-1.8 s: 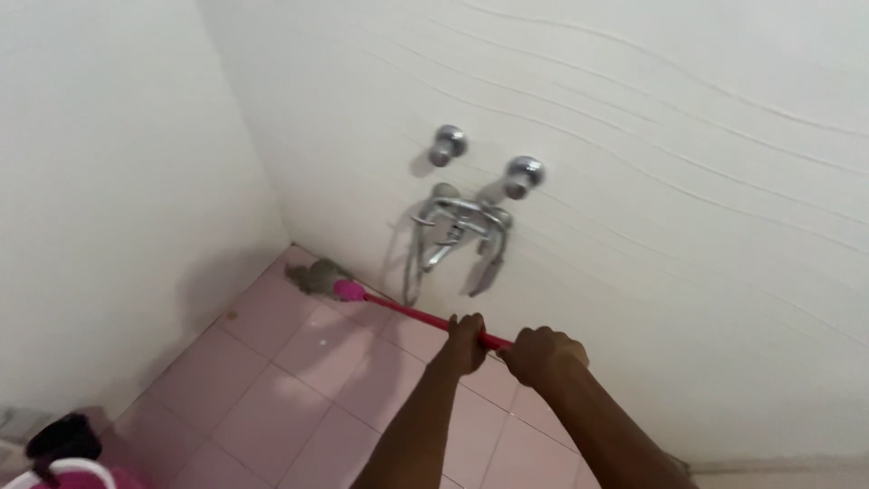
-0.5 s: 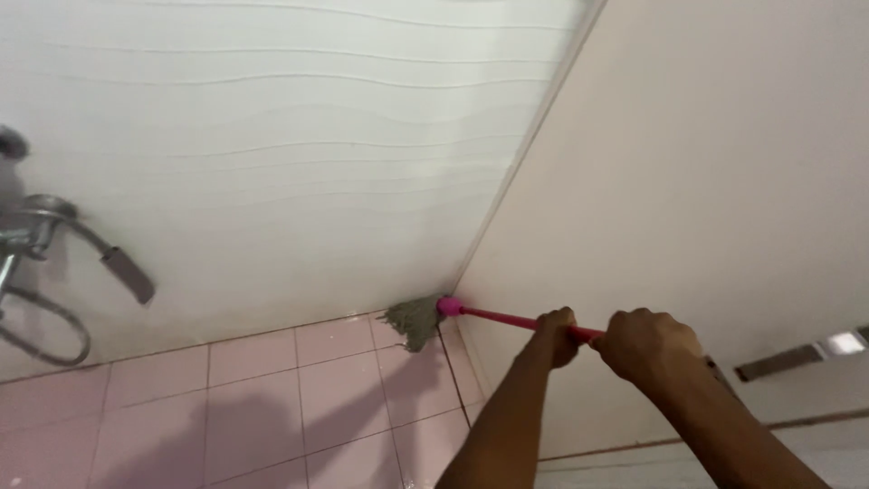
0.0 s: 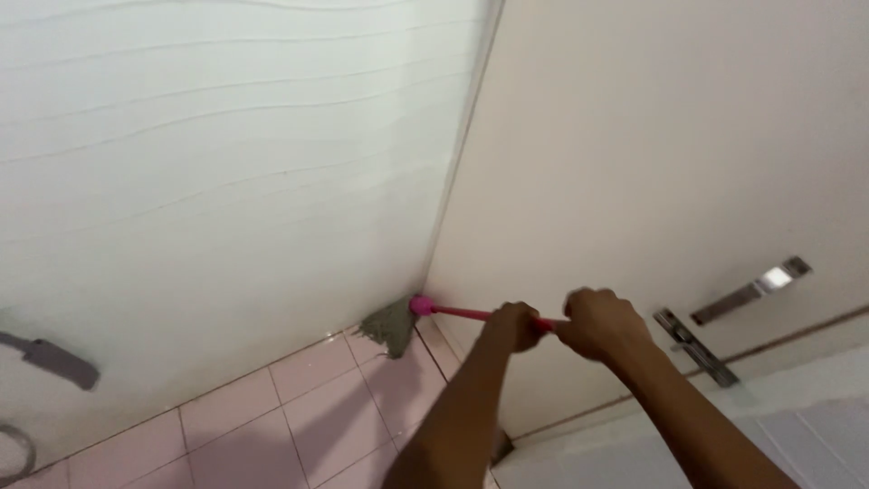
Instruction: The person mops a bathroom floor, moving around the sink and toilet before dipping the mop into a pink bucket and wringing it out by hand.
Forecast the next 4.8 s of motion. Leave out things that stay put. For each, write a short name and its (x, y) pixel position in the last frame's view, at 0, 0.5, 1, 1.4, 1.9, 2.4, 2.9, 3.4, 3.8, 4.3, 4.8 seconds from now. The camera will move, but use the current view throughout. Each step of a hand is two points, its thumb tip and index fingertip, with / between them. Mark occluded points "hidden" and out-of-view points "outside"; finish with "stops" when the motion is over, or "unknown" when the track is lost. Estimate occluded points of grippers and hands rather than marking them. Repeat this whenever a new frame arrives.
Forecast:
red-handled string mop with pink collar: (468, 314) (499, 328) (545, 436) outside outside (516, 388) (500, 439) outside outside outside outside
left hand: (546, 332)/(535, 334) (566, 365)/(557, 363) outside outside outside (580, 459)/(573, 451) outside outside outside outside outside
right hand: (559, 329)/(582, 324) (598, 371)/(595, 374) outside outside outside outside outside outside outside unknown

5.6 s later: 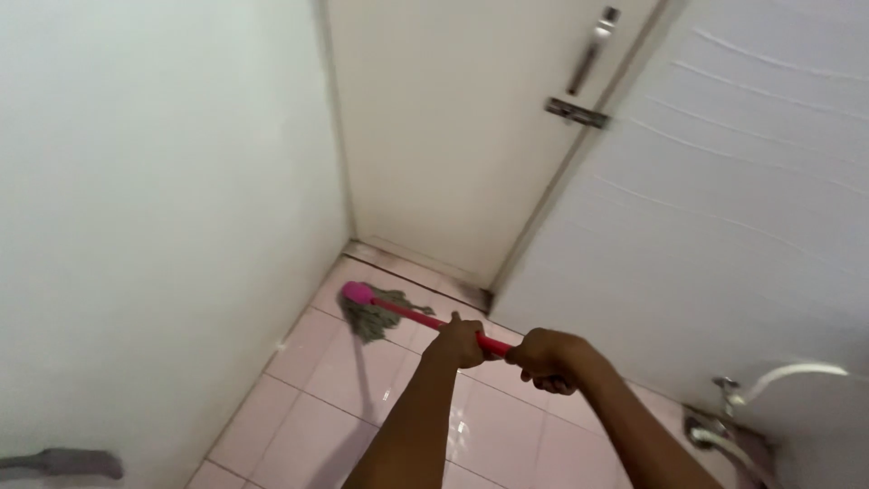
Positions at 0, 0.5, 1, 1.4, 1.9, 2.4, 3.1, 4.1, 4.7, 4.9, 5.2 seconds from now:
red-handled string mop with pink collar: (429, 321) (597, 391) outside outside outside (646, 449) outside outside outside outside outside
left hand: (497, 363)/(480, 344) (692, 458)/(668, 434) outside outside outside outside/(673, 488) outside outside outside outside outside
right hand: (511, 359)/(529, 380) (753, 474)/outside outside outside outside outside outside outside outside outside outside

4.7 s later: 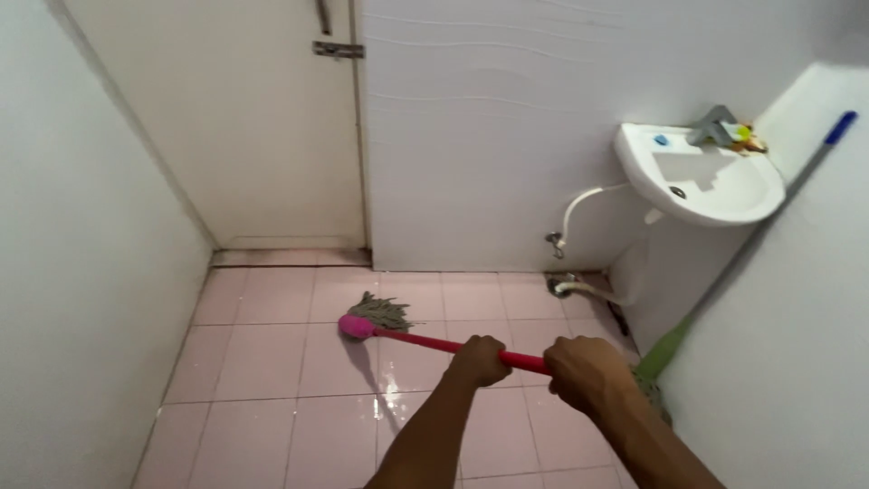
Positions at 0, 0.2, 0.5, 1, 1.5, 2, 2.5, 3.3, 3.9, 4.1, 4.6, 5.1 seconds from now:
red-handled string mop with pink collar: (440, 345) (342, 352) (225, 391) (274, 384) (488, 369) (621, 412) (446, 383) outside (333, 455) (445, 419) outside (736, 472)
left hand: (506, 369)/(500, 366) (422, 366)/(412, 360) (325, 388)/(311, 387) (363, 388)/(355, 388) (568, 401)/(560, 398) (733, 473)/(721, 460) (523, 403)/(516, 396) outside (435, 443)/(433, 439) (541, 436)/(534, 433) outside outside
right hand: (557, 389)/(567, 377) (448, 382)/(467, 368) (326, 405)/(356, 392) (375, 397)/(405, 388) (610, 417)/(638, 417) outside (585, 411)/(601, 407) outside (482, 451)/(512, 436) (599, 446)/(629, 433) outside outside

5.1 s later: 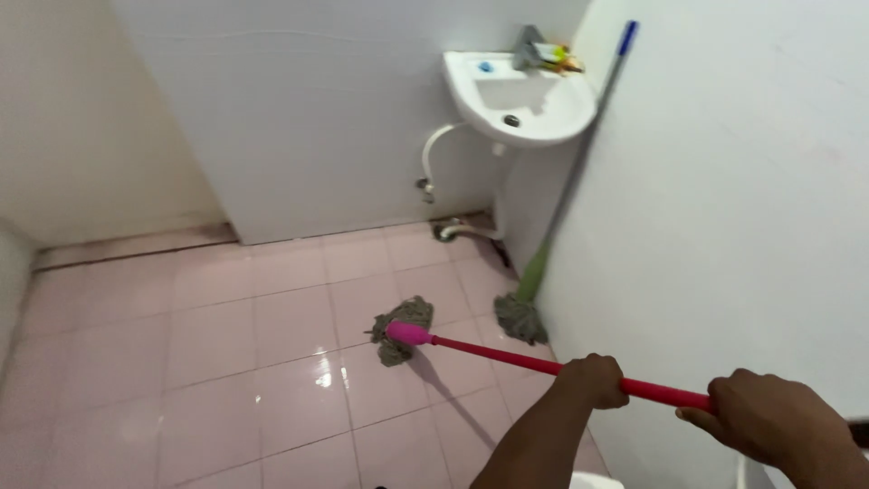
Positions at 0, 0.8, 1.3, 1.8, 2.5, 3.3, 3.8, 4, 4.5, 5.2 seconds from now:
red-handled string mop with pink collar: (516, 359) (170, 326) outside outside outside outside outside outside outside outside
left hand: (615, 401)/(608, 393) (277, 298)/(275, 297) (27, 397)/(26, 397) outside outside outside outside outside outside outside
right hand: (681, 416)/(735, 423) (278, 283)/(308, 267) (18, 378)/(36, 337) outside outside unknown

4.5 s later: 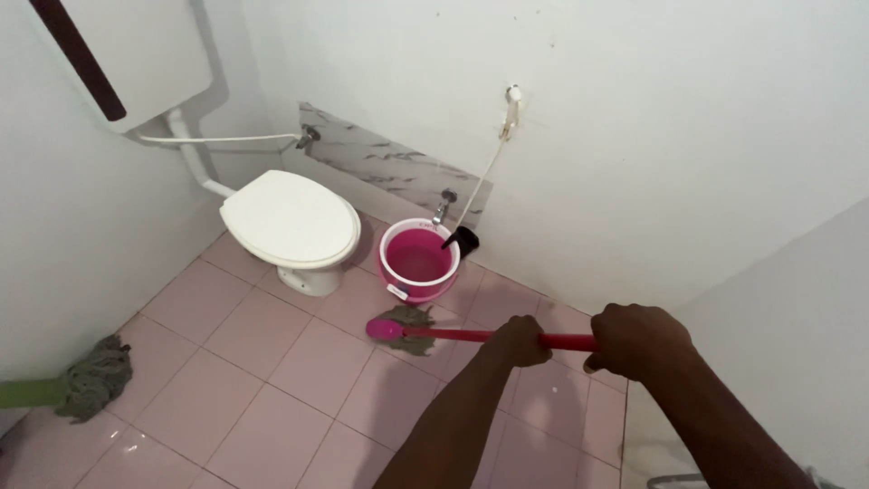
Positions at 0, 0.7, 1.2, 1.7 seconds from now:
red-handled string mop with pink collar: (467, 336) (364, 279) (366, 209) (415, 82)
left hand: (544, 358)/(535, 352) (438, 249)/(432, 251) (422, 154)/(406, 144) (426, 92)/(414, 86)
right hand: (588, 377)/(612, 359) (437, 208)/(459, 188) (426, 82)/(432, 92) (420, 63)/(424, 75)

